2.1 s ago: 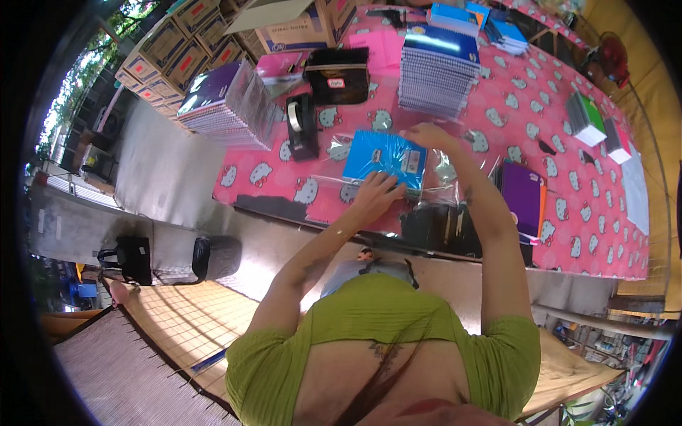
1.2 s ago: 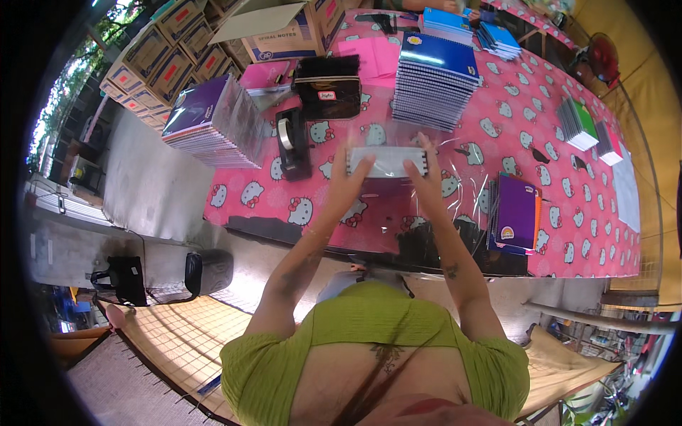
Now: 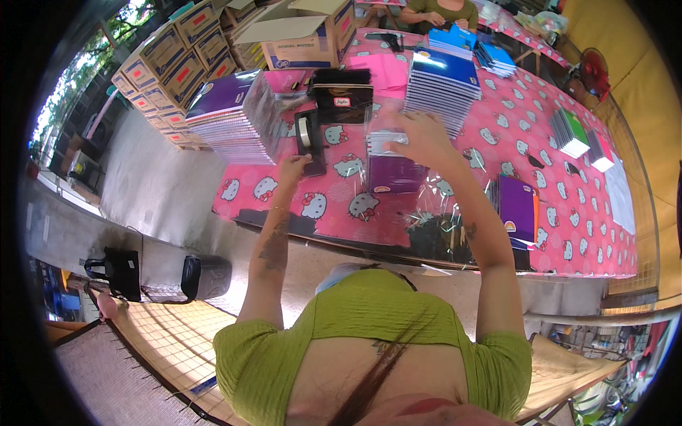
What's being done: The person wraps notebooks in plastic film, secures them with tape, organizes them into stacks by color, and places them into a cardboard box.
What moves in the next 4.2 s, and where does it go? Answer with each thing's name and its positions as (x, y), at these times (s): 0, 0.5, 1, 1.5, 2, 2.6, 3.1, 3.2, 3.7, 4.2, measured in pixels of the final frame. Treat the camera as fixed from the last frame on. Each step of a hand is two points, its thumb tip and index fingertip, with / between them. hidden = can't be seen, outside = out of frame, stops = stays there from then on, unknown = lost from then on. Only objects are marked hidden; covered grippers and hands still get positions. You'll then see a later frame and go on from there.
left hand: (307, 156)/(306, 161) (305, 157)/(299, 155) (373, 117)/(378, 114) (389, 128)/(395, 121) (411, 144)/(420, 123) (404, 115)/(399, 113) (385, 134)/(390, 117) (382, 144)/(384, 130) (383, 158)/(385, 144) (391, 140)/(389, 136)
right hand: (392, 143)/(394, 121) (376, 142)/(380, 121) (406, 155)/(404, 138) (450, 98)/(454, 92) (411, 181)/(405, 157) (406, 110)/(409, 112) (404, 130)/(397, 121) (404, 136)/(395, 123) (412, 161)/(410, 148) (409, 145)/(406, 132)

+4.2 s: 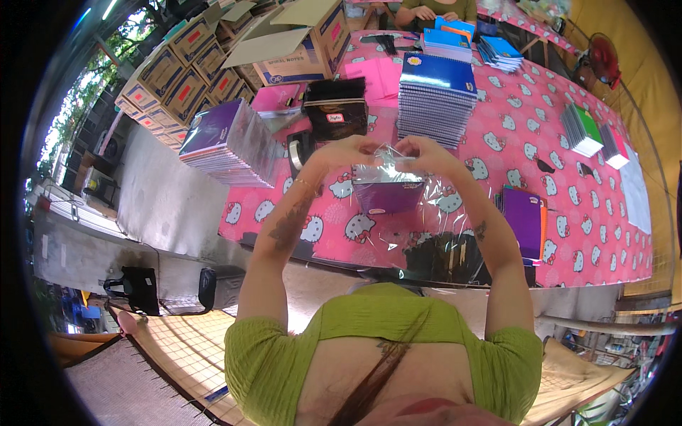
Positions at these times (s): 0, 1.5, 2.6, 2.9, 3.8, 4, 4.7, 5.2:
plastic-wrapped notebook bundle with blue and purple covers: (388, 184) (386, 185) (397, 160) (395, 193) (377, 204) (381, 197) (394, 197) (400, 193)
left hand: (379, 162)/(380, 156) (382, 159)/(376, 157) (358, 196)/(343, 166) (367, 187)/(353, 157) (297, 195)/(293, 195) (330, 179)/(336, 170) (391, 174)/(401, 170) (395, 193)/(405, 166)
right hand: (398, 166)/(397, 151) (397, 162)/(399, 150) (425, 181)/(430, 160) (412, 197)/(415, 171) (355, 190)/(361, 173) (352, 189)/(359, 172) (408, 219)/(404, 193) (411, 166)/(413, 153)

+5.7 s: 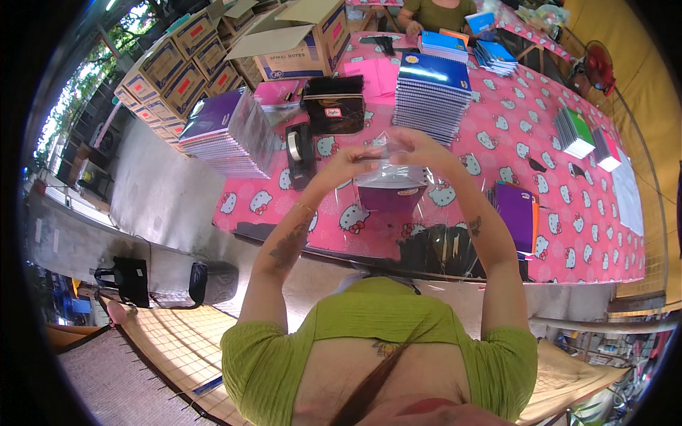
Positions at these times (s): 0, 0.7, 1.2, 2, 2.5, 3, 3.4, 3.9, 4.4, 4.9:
plastic-wrapped notebook bundle with blue and purple covers: (391, 185) (385, 187) (389, 181) (388, 185) (383, 185) (385, 179) (207, 95) (204, 109) stops
clear plastic film sheet: (411, 220) (411, 220) (411, 220) (411, 220) (411, 220) (411, 220) (411, 220) (385, 196) (393, 203) (393, 203)
left hand: (376, 167)/(383, 152) (377, 185)/(378, 166) (390, 153)/(388, 154) (281, 184)/(278, 187) (379, 169)/(379, 173) (369, 206)/(354, 173) (194, 102)/(165, 121) (195, 120)/(175, 135) (376, 222)/(368, 197) (490, 216)/(482, 214)
right hand: (392, 159)/(389, 139) (402, 194)/(401, 180) (400, 170)/(398, 155) (404, 169)/(400, 156) (394, 170)/(392, 153) (397, 199)/(417, 167) (394, 226)/(411, 195) (361, 234)/(354, 196) (456, 224)/(475, 203) (521, 220)/(514, 225)

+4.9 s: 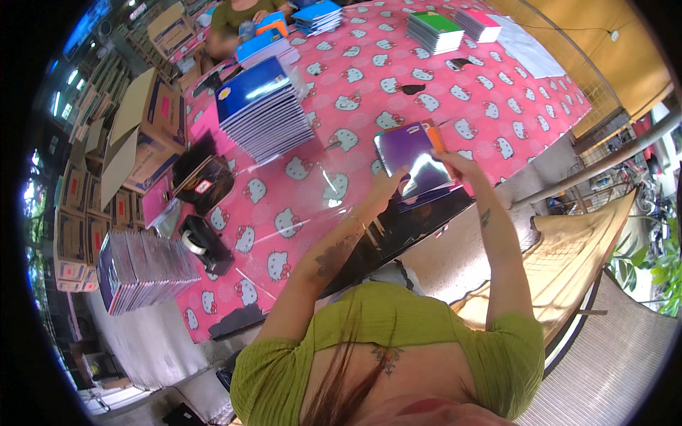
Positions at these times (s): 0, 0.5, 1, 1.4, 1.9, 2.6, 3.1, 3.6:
spiral notebook bundle with purple and blue covers: (413, 162) (431, 180) (430, 171) (429, 173) (430, 172) (439, 176) (315, 165) (287, 226)
left hand: (400, 169)/(393, 169) (410, 210)/(424, 195) (412, 188)/(395, 151) (410, 186)/(398, 148) (411, 189)/(399, 152) (434, 195)/(444, 144) (295, 175)/(273, 158) (271, 227)/(277, 225)
right hand: (432, 153)/(430, 159) (462, 172)/(444, 166) (438, 187)/(459, 157) (442, 189)/(475, 149) (430, 190)/(454, 160) (431, 195)/(449, 165) (390, 188)/(397, 162) (361, 237)/(352, 201)

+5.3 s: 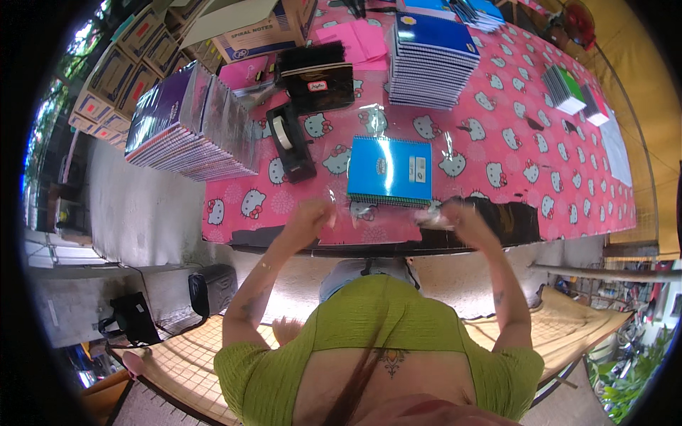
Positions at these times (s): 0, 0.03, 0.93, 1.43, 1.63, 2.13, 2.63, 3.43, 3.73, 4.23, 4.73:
left hand: (331, 217)/(331, 211) (331, 204)/(330, 198) (393, 118)/(393, 112) (384, 160)/(385, 155) (388, 173)/(389, 166) (382, 172)/(385, 165) (384, 178)/(387, 164) (342, 164)/(335, 157) (340, 151)/(344, 159) (378, 167)/(376, 145) (397, 179)/(401, 168)
right hand: (442, 225)/(441, 219) (444, 215)/(443, 208) (372, 217)/(380, 192) (357, 204)/(368, 173) (361, 207)/(368, 176) (424, 160)/(428, 148) (430, 176)/(442, 153) (401, 204)/(405, 174) (395, 189)/(401, 171) (404, 173)/(404, 165) (377, 218)/(384, 187)

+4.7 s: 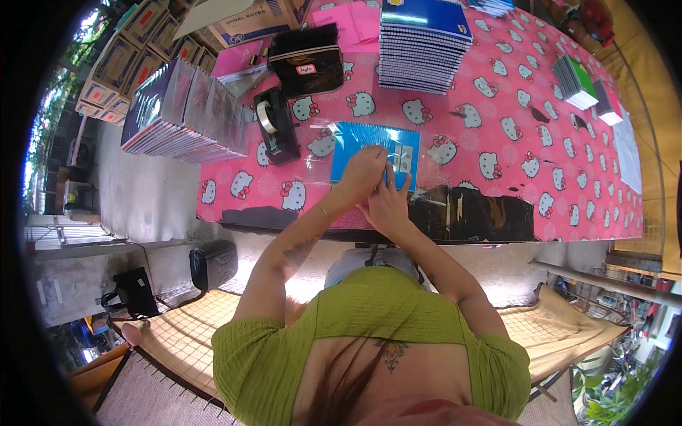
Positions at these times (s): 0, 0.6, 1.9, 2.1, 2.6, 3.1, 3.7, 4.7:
spiral notebook bundle with purple and blue covers: (375, 158) (376, 153) (375, 157) (376, 156) (382, 161) (383, 143) (391, 146) (391, 148)
clear plastic film sheet: (376, 157) (377, 153) (376, 156) (377, 155) (382, 161) (381, 133) (389, 129) (395, 130)
left hand: (381, 164)/(386, 153) (363, 173)/(358, 153) (378, 161)/(360, 165) (376, 168)/(361, 167) (382, 204)/(388, 187) (365, 165)/(343, 126) (362, 98)/(364, 80) (404, 88)/(413, 74)
right hand: (359, 203)/(367, 172) (388, 195)/(390, 160) (384, 192)/(387, 160) (386, 177)/(386, 155) (406, 132)/(398, 128) (413, 148)/(412, 104) (428, 91)/(413, 72) (444, 102)/(439, 98)

